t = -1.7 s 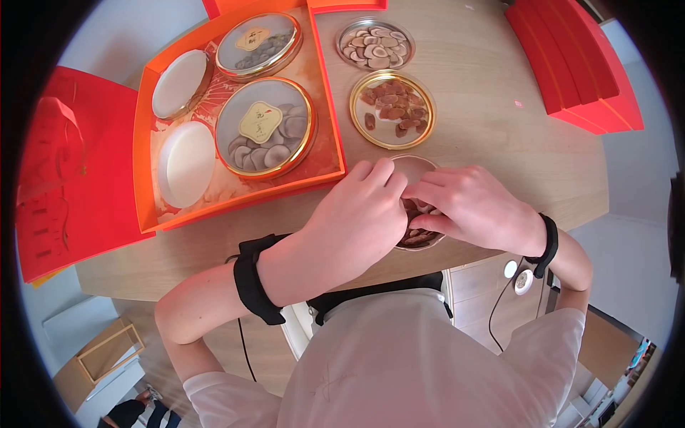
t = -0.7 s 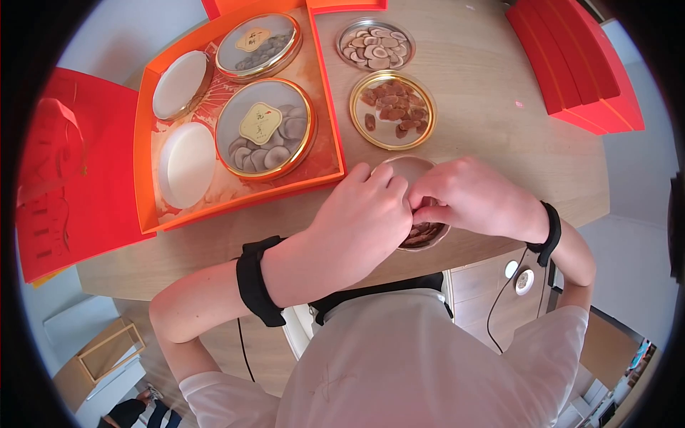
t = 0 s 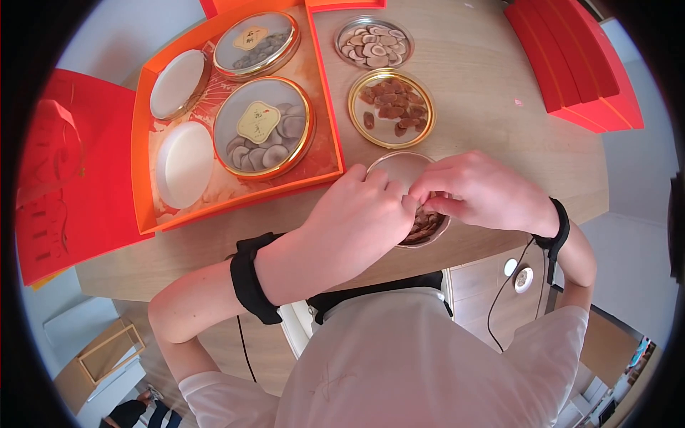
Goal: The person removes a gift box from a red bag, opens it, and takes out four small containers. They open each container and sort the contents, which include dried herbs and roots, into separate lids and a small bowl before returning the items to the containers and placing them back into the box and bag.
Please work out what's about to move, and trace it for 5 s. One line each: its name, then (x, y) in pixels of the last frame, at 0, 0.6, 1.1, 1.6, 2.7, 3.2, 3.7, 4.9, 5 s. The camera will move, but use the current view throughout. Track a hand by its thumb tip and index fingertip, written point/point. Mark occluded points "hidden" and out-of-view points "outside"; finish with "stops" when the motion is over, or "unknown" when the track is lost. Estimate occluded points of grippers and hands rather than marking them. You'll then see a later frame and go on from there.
left hand: (372, 221)/(381, 211) (378, 213)/(390, 201) (395, 145)/(404, 124) (388, 230)/(381, 211) (393, 219)/(392, 215) (382, 218)/(384, 213) (408, 121)/(400, 122) (362, 230)/(379, 212) (362, 229)/(376, 212)
right hand: (430, 205)/(421, 202) (430, 172)/(422, 163) (447, 143)/(437, 124) (444, 217)/(440, 195) (439, 201)/(435, 197) (431, 116)/(424, 107) (450, 131)/(446, 122) (435, 217)/(442, 203) (436, 217)/(443, 205)

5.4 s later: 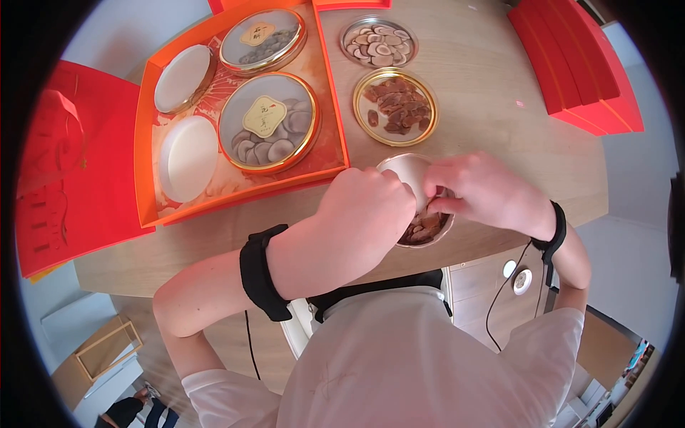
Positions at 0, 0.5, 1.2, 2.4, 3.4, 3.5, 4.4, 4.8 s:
left hand: (370, 218)/(378, 207) (392, 203)/(395, 195) (387, 220)/(395, 208) (414, 210)/(408, 200) (390, 213)/(398, 204) (391, 212)/(397, 204) (391, 215)/(396, 204) (404, 182)/(414, 170)
right hand: (438, 205)/(444, 197) (417, 118)/(430, 107) (443, 217)/(442, 195) (454, 207)/(454, 208) (456, 207)/(446, 201) (455, 208)/(448, 202) (435, 137)/(427, 129) (437, 142)/(431, 137)

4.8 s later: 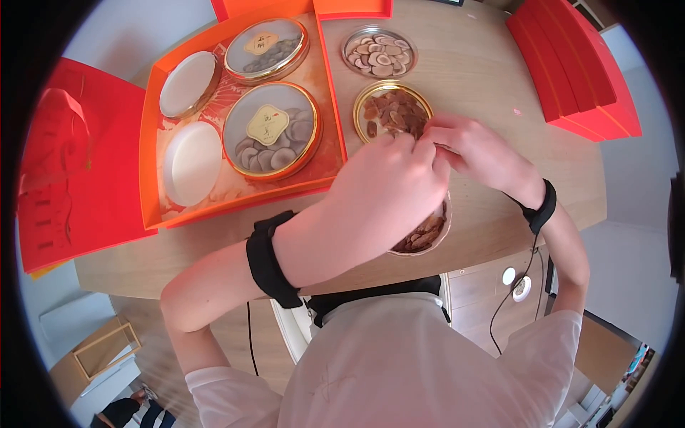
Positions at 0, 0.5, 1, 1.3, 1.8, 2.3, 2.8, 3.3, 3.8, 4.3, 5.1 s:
left hand: (402, 190)/(411, 178) (385, 231)/(388, 223) (393, 237)/(389, 224) (391, 239)/(391, 230) (392, 239)/(396, 233) (406, 185)/(414, 168) (379, 236)/(381, 233) (381, 236)/(385, 230) (377, 238)/(381, 232) (393, 214)/(397, 207) (381, 240)/(385, 232)
right hand: (435, 151)/(429, 146) (439, 167)/(431, 151) (441, 237)/(440, 214) (435, 242)/(439, 223) (433, 240)/(438, 225) (440, 234)/(438, 225) (437, 240)/(439, 227) (441, 219)/(436, 212) (435, 215)/(431, 209) (445, 142)/(440, 130) (436, 235)/(437, 221)

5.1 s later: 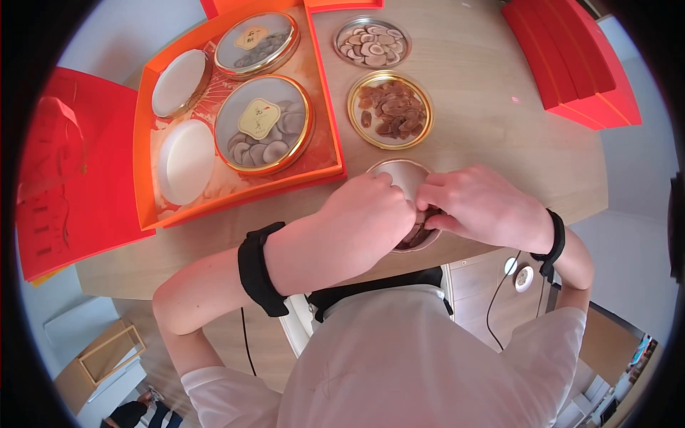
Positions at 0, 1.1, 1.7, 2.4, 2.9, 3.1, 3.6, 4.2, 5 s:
white round container with root slices: (406, 204) (406, 204) (406, 204) (424, 206) (425, 209) (418, 211) stops
left hand: (379, 231)/(382, 223) (370, 224)/(373, 219) (372, 225)/(378, 218) (390, 197)/(395, 187) (384, 211)/(385, 205) (379, 222)/(383, 213) (394, 237)/(386, 213) (387, 229)/(387, 207) (368, 223)/(382, 209)
right hand: (435, 226)/(436, 211) (431, 125)/(427, 111) (435, 184)/(429, 168) (445, 170)/(432, 159) (446, 171)/(434, 163) (439, 186)/(438, 172) (453, 233)/(454, 201) (449, 235)/(454, 206) (447, 226)/(448, 200)

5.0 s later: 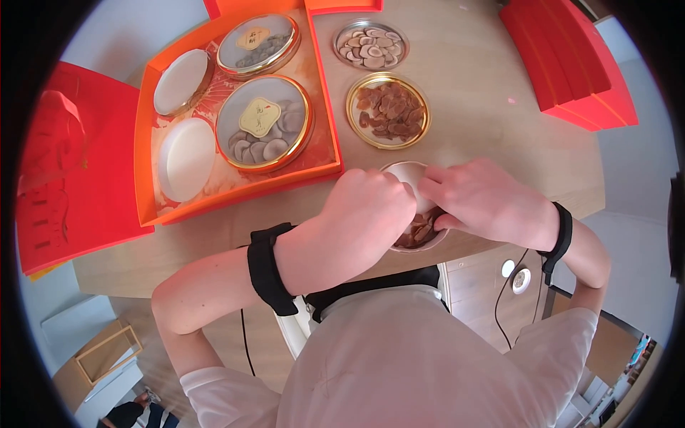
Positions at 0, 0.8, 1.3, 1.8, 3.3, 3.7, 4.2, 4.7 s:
left hand: (364, 221)/(378, 207) (379, 224)/(383, 215) (376, 218)/(385, 209) (385, 219)/(390, 212) (382, 223)/(387, 218) (372, 227)/(380, 223) stops
right hand: (443, 224)/(444, 199) (440, 227)/(447, 217) (439, 223)/(447, 212) (440, 221)/(445, 210) (435, 216)/(442, 211) (430, 185)/(431, 175) (439, 205)/(443, 193) (437, 209)/(447, 199)

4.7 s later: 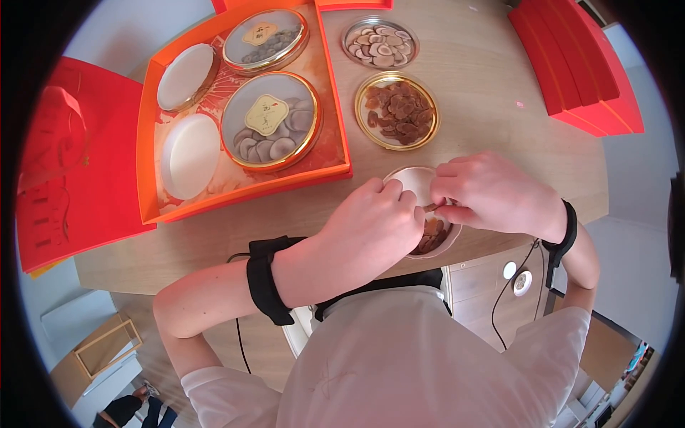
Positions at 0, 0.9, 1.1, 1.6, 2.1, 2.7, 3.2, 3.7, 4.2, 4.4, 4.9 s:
gold-rimmed round lid: (396, 110) (397, 110) (413, 110) (412, 110) (402, 114) stops
left hand: (380, 231)/(387, 223) (377, 231)/(387, 223) (376, 230)/(387, 223) (381, 230)/(385, 225) (385, 231)/(387, 225) (416, 204)/(418, 196) (386, 221)/(396, 210) (380, 224)/(387, 216) (393, 190)/(399, 182) (384, 201)/(388, 193) (376, 204)/(388, 189)
right hand: (445, 212)/(456, 202) (436, 115)/(451, 133) (451, 112)/(463, 122) (450, 112)/(464, 116) (442, 113)/(453, 119) (450, 111)/(457, 115) (446, 226)/(442, 208) (441, 214)/(445, 205) (448, 212)/(451, 205) (448, 134)/(447, 126) (462, 212)/(467, 205)

